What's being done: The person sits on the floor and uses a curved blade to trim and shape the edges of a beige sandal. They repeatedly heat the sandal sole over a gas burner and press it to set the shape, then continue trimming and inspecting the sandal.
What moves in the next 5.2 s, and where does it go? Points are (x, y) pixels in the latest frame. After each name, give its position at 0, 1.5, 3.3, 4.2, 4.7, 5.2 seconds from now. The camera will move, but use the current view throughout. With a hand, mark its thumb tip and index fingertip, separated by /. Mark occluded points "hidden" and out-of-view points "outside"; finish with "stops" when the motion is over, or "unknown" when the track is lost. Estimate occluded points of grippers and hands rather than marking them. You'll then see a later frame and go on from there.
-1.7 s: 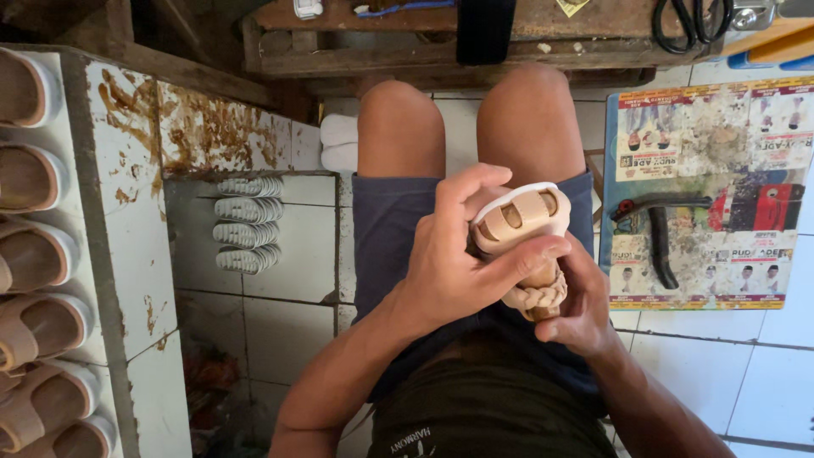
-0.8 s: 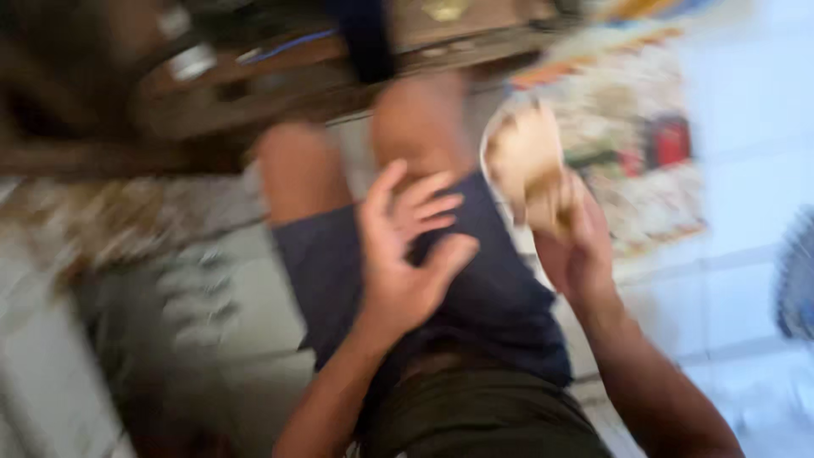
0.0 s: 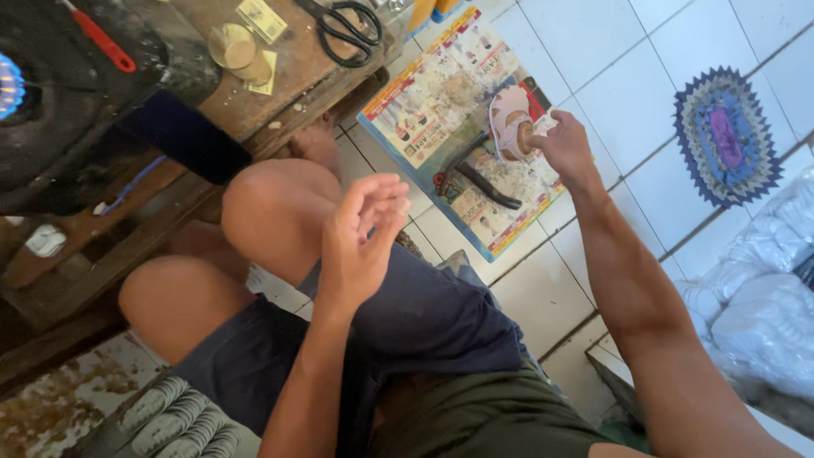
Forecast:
beige sandal with white sole: (514, 123) (250, 405) outside hidden hidden hidden
beige sandal upper on a brown last: hidden hidden hidden (246, 148) (264, 92) (245, 74)
white rubber sole: hidden hidden hidden hidden (189, 296) (214, 327)
left hand: (404, 205)/(395, 179) outside/(201, 336) outside (106, 284)/(111, 278) (193, 294)/(171, 287) (227, 316)/(227, 310)
right hand: (521, 134)/(552, 109) (254, 357)/(194, 327) unknown

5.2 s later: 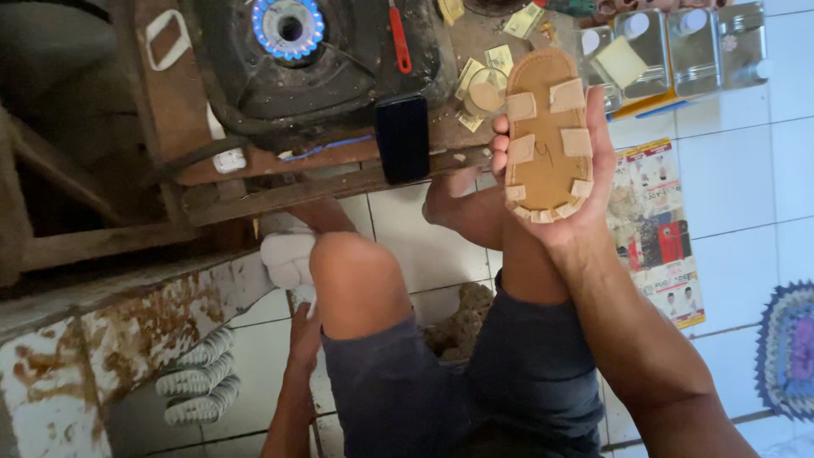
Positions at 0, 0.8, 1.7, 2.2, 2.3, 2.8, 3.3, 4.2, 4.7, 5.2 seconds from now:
beige sandal upper on a brown last: (548, 137) (509, 139) (497, 122) (500, 116) (502, 114) (496, 112) (498, 124) outside outside outside
white rubber sole: (304, 298) (435, 185) outside outside outside outside outside (200, 53) (204, 70) (193, 76)
left hand: (322, 294)/(319, 286) (491, 210)/(430, 159) outside outside outside outside outside (131, 38)/(156, 14) (127, 56)/(154, 36) (102, 52)/(135, 29)
right hand: (605, 92)/(519, 96) (550, 110)/(495, 103) (549, 85)/(493, 79) (553, 80)/(494, 76) (553, 79)/(490, 77) (549, 70)/(486, 66) (547, 81)/(487, 76) outside outside outside

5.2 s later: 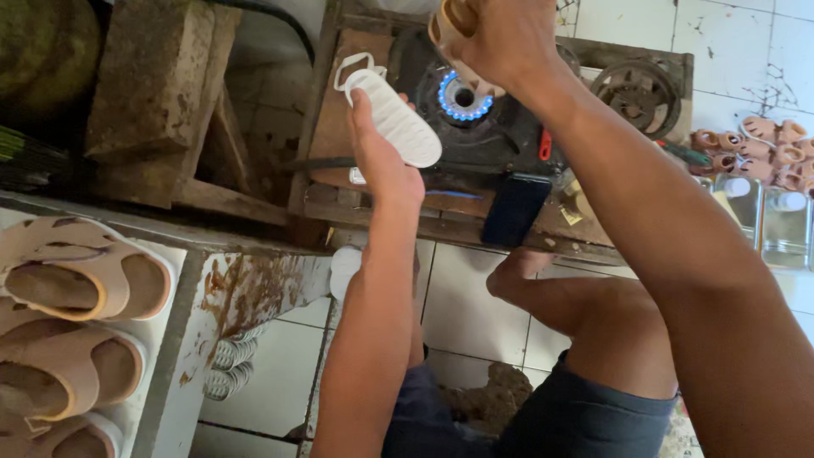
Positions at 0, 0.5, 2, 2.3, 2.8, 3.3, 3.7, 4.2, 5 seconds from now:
beige sandal upper on a brown last: (463, 45) (577, 180) outside outside outside outside outside outside outside
white rubber sole: (394, 118) (441, 167) (524, 417) (515, 429) (510, 439) (500, 455) outside outside outside
left hand: (349, 84)/(370, 73) (397, 129)/(434, 110) (479, 445)/(519, 391) outside/(513, 410) outside/(508, 420) outside/(509, 447) (458, 423)/(485, 389) outside outside
right hand: (446, 48)/(467, 19) (633, 153)/(568, 139) outside outside outside outside outside outside outside

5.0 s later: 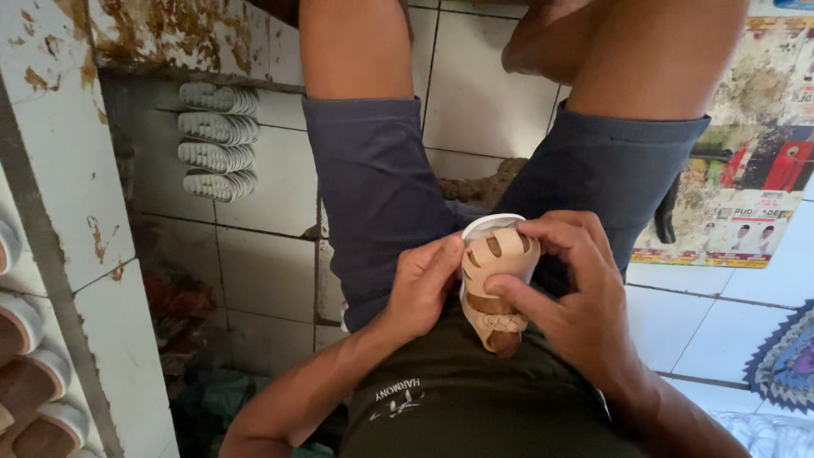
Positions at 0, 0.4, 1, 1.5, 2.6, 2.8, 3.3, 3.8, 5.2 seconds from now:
beige sandal upper on a brown last: (496, 282) (494, 284) (467, 219) outside (486, 111) (492, 134) (502, 175) (509, 159) (494, 151)
white rubber sole: (490, 223) (482, 226) (499, 177) (543, 24) (528, 91) (543, 113) (540, 122) (547, 110) (531, 148)
black T-shaped curved metal tool: (669, 204) (669, 204) (669, 204) (669, 204) (669, 204) (669, 204) (669, 204) (669, 204) (672, 122)
left hand: (455, 241)/(483, 243) (447, 244)/(479, 242) (466, 202)/(467, 135) (536, 50)/outside (439, 41)/outside (437, 79)/(489, 12) (502, 196)/(520, 101) (524, 198)/(523, 86) (488, 124)/(520, 82)
right hand: (494, 284)/(526, 226) (488, 278)/(521, 223) (509, 271)/(475, 226) (573, 55)/outside (499, 198)/(521, 118) (550, 154)/(571, 66) (551, 172)/(558, 97) (587, 173)/(593, 110) (576, 132)/(561, 103)

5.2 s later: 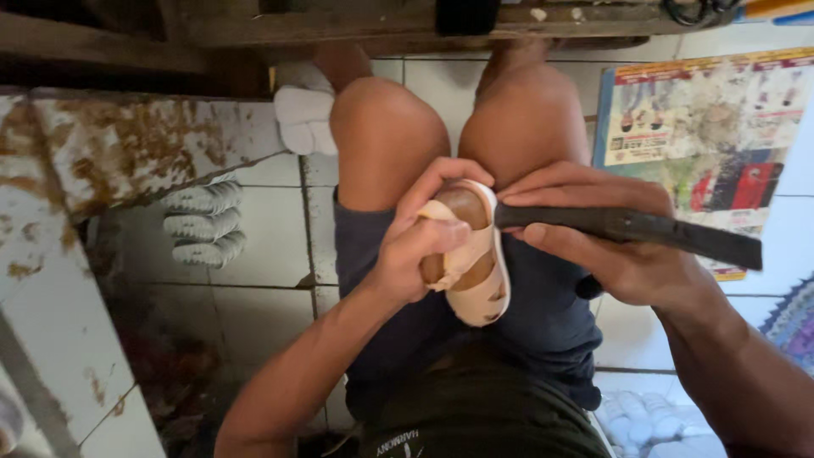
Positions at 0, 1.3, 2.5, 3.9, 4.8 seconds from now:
beige sandal upper on a brown last: (464, 254) (463, 250) (496, 278) (480, 285) (486, 264)
white rubber sole: (499, 249) (500, 239) (509, 245) (526, 259) (527, 235)
black T-shaped curved metal tool: (623, 226) (627, 328) (674, 231) (664, 238) (654, 320)
left hand: (455, 235)/(481, 182) (410, 209)/(452, 161) (516, 314)/(500, 261) (488, 265)/(505, 239) (480, 227)/(500, 213)
right hand: (538, 234)/(520, 209) (569, 325)/(545, 287) (587, 274)/(554, 247) (582, 265)/(554, 235) (563, 308)/(553, 273)

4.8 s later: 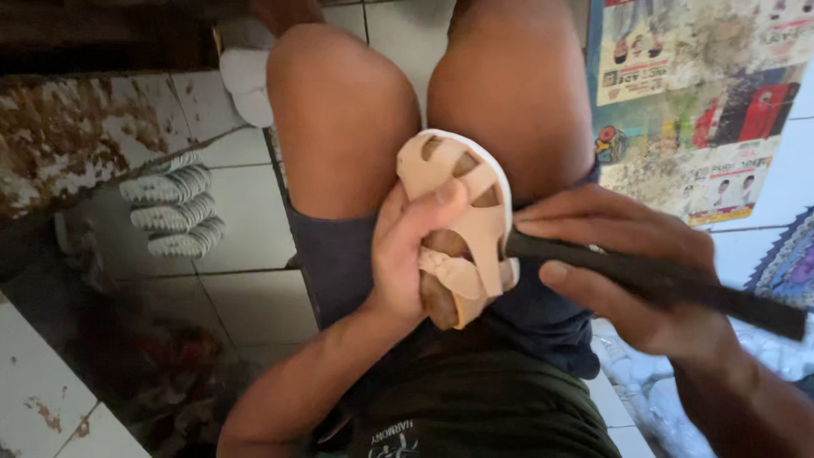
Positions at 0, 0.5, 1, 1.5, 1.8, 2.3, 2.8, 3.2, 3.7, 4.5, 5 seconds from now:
beige sandal upper on a brown last: (458, 229) (446, 225) (438, 218) (436, 219) (442, 217) (445, 226) (455, 226) (466, 227) (480, 234) (498, 248) (302, 210)
white rubber sole: (504, 191) (490, 191) (487, 180) (487, 178) (490, 176) (494, 179) (487, 173) (489, 180) (495, 192) (502, 216) (452, 242)
black T-shaped curved metal tool: (655, 276) (632, 307) (631, 299) (626, 266) (633, 239) (646, 206) (671, 188) (679, 171) (685, 155) (693, 128) (715, 199)
left hand: (446, 187)/(471, 167) (418, 177)/(475, 175) (436, 196)/(453, 169) (436, 198)/(449, 168) (441, 197)/(457, 166) (455, 207)/(462, 166) (478, 233)/(471, 186) (491, 250)/(487, 203) (507, 265)/(494, 218) (517, 275)/(492, 222) (320, 379)/outside
right hand: (549, 271)/(535, 233) (553, 285)/(540, 246) (530, 277)/(516, 237) (530, 252)/(518, 215) (547, 243)/(531, 205) (563, 217)/(534, 180) (576, 229)/(546, 195) (574, 226)/(545, 194) (579, 223)/(543, 197) (554, 229)/(523, 217) (716, 141)/(657, 157)

